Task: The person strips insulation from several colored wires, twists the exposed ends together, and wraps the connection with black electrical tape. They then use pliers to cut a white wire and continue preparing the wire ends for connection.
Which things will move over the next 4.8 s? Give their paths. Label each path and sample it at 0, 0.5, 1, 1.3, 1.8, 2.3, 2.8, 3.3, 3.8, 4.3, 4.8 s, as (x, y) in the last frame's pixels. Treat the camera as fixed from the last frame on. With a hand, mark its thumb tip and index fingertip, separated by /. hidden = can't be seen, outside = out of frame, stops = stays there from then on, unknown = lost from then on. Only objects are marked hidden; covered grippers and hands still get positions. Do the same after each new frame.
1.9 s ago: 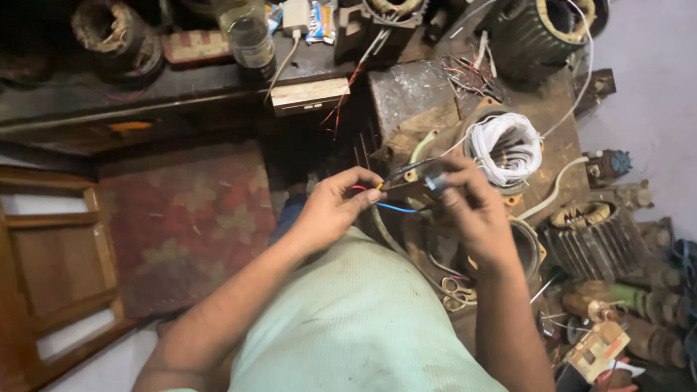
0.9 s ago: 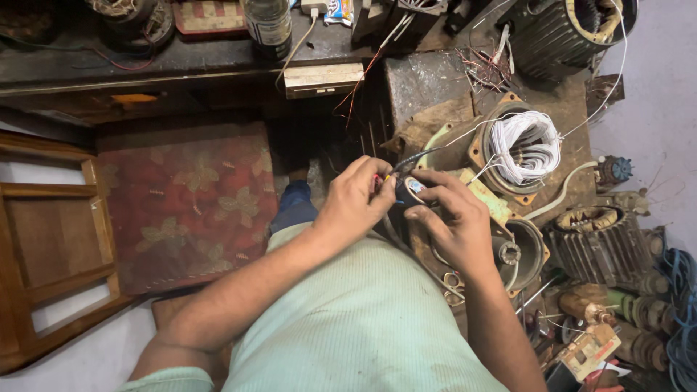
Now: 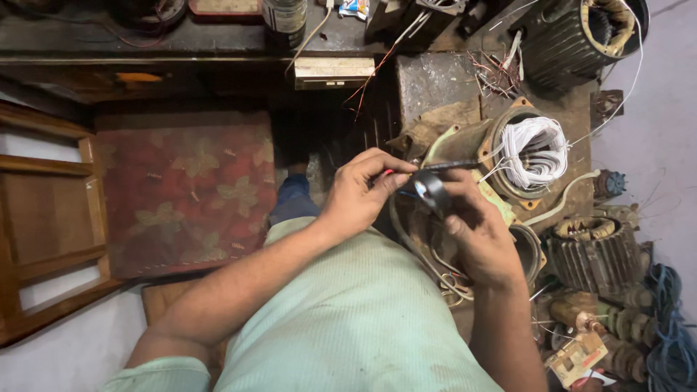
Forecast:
black electrical tape roll: (429, 191) (424, 164) (405, 147) (427, 177) (445, 189) (424, 161) (419, 153) (426, 141) (419, 183) (420, 163) (422, 143)
grey cable with red, yellow and blue wires: (401, 183) (409, 195) (406, 194) (403, 188) (405, 198) (401, 190) (395, 199) (396, 189) (389, 183) (390, 199) (390, 194)
left hand: (403, 180)/(409, 172) (414, 181)/(407, 180) (410, 157)/(406, 177) (412, 168)/(405, 169) (427, 161)/(419, 183) (410, 183)/(417, 171) (408, 169)/(397, 186) (418, 167)/(398, 169) (409, 161)/(402, 157) (411, 170)/(407, 175) (409, 169)/(396, 179)
right hand: (439, 220)/(436, 195) (435, 191)/(445, 156) (445, 185)/(462, 180) (428, 185)/(442, 179) (435, 185)/(451, 186) (447, 183)/(468, 163) (420, 183)/(434, 177) (442, 175)/(460, 169) (439, 175)/(450, 168) (448, 178)/(473, 173) (430, 173)/(453, 169)

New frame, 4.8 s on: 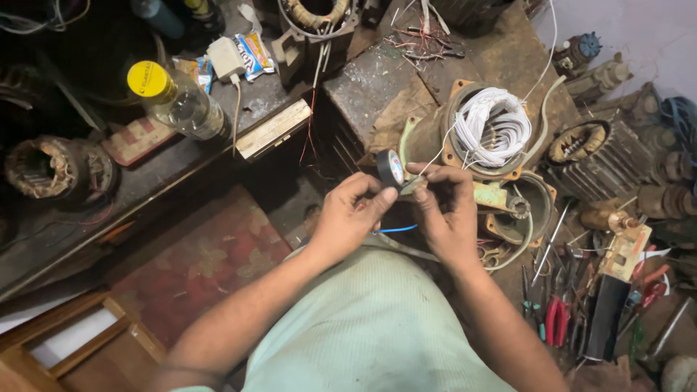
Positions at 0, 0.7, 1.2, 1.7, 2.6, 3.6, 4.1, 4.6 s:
black electrical tape roll: (391, 168) (401, 172) (418, 194) (396, 166) (414, 183) (399, 180) hidden hidden
grey cable with red, yellow and blue wires: (388, 226) (386, 220) (383, 216) (385, 224) (381, 209) (382, 205) (387, 206) (391, 216)
left hand: (392, 196)/(386, 207) (399, 196)/(387, 195) (388, 186)/(386, 180) (394, 178)/(386, 190) (387, 175)/(382, 170) (394, 157)/(385, 155) (389, 162)/(391, 158) (407, 182)/(397, 171)
right hand: (413, 191)/(431, 177) (429, 182)/(439, 162) (434, 172)/(447, 171) (410, 194)/(417, 180) (430, 170)/(445, 162) (396, 176)/(398, 148) (401, 186)/(399, 184) (525, 230)/(543, 218)

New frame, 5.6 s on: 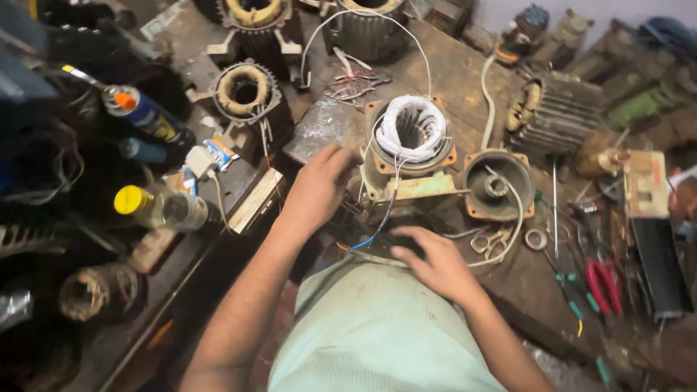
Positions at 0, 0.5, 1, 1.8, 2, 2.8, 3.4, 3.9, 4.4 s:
grey cable with red, yellow and blue wires: (357, 246) (416, 292) (402, 294) (390, 260) (393, 260) (404, 271) (403, 278) (396, 275) (422, 260)
left hand: (351, 173)/(356, 161) (387, 180)/(408, 172) (374, 169)/(392, 176) (365, 248)/(377, 249) (366, 245)/(376, 233) (390, 254)/(390, 251) (387, 247)/(389, 270) (380, 257)/(380, 266) (348, 234)/(349, 239)
right hand: (395, 252)/(398, 232) (400, 296)/(410, 276) (394, 297)/(408, 290) (372, 282)/(381, 271) (375, 279)/(385, 272) (396, 292)/(404, 287) (394, 299)/(404, 297) (382, 290)/(392, 287) (399, 277)/(408, 271)

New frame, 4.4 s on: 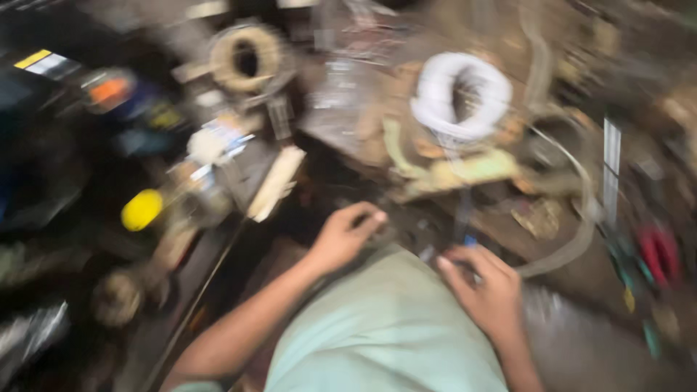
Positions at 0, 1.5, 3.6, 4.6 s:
grey cable with red, yellow and blue wires: (469, 246) (494, 222) (415, 218) (467, 246)
left hand: (382, 218)/(382, 221) (128, 167)/(122, 177) unknown
right hand: (443, 263)/(452, 256) (481, 245)/(486, 237) (411, 275)/(414, 248) (538, 261)/(529, 242)

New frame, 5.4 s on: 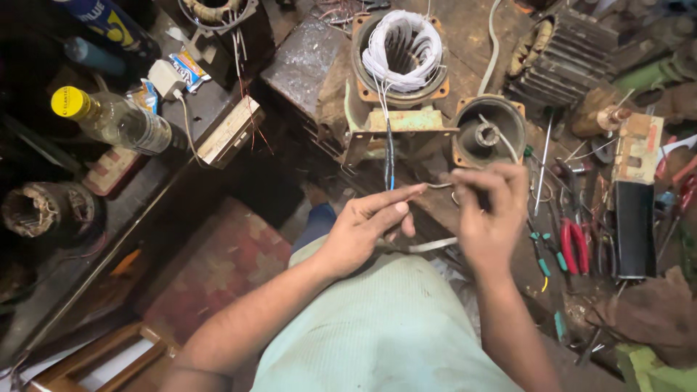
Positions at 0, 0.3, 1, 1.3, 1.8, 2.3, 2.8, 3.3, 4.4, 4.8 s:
grey cable with red, yellow and blue wires: (392, 191) (392, 185) (388, 190) (387, 187) (382, 193) (381, 192) (375, 201) (382, 194) (386, 188) (387, 186)
small brown sandpaper piece: (475, 194) (474, 196) (447, 167) (425, 192) (414, 201) (435, 184) (402, 181) (411, 179) (402, 183) (414, 187)
left hand: (404, 208)/(424, 188) (398, 202)/(419, 182) (389, 205)/(412, 187) (387, 200)/(409, 182) (387, 205)/(385, 196) (379, 201)/(383, 193) (371, 190)/(390, 174) (372, 189)/(395, 175) (387, 195)/(401, 183) (384, 198)/(398, 191)
right hand: (440, 187)/(442, 178) (436, 181)/(438, 172) (430, 182)/(427, 171) (418, 180)/(425, 173) (413, 215)/(410, 187) (415, 193)/(419, 174) (405, 178)/(394, 157) (407, 169)/(401, 154) (418, 181)/(414, 166) (413, 182)/(410, 163)

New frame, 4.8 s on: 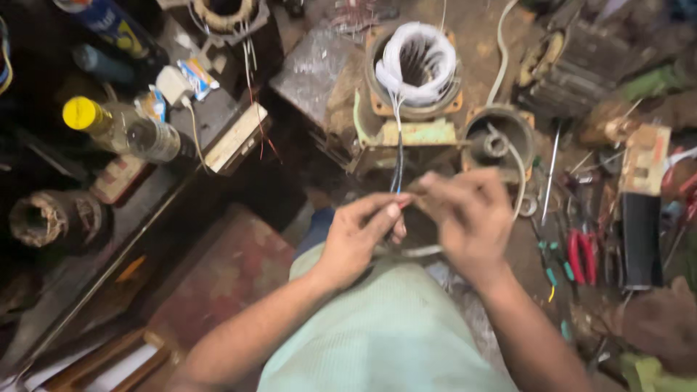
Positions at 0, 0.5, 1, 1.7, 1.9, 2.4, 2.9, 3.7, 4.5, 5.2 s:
grey cable with red, yellow and blue wires: (399, 198) (399, 202) (401, 205) (394, 205) (392, 205) (383, 216) (386, 208) (373, 209) (413, 218) (432, 244)
small brown sandpaper piece: (427, 200) (425, 204) (430, 205) (423, 212) (422, 210) (418, 207) (411, 190) hidden hidden hidden
left hand: (396, 210)/(409, 203) (397, 207)/(412, 197) (396, 210)/(412, 197) (388, 214)/(390, 204) (392, 224)/(393, 207) (380, 205)/(397, 194) (381, 206)/(398, 191) (369, 220)/(372, 212) (366, 137)/(366, 140) (351, 58)/(358, 47)
right hand: (425, 194)/(423, 177) (425, 193)/(426, 181) (434, 197)/(431, 184) (418, 223)/(404, 206) (419, 232)/(409, 217) (430, 199)/(421, 186) (410, 187)/(404, 173) (547, 147)/(572, 135) (412, 242)/(420, 229) (427, 261)/(436, 256)

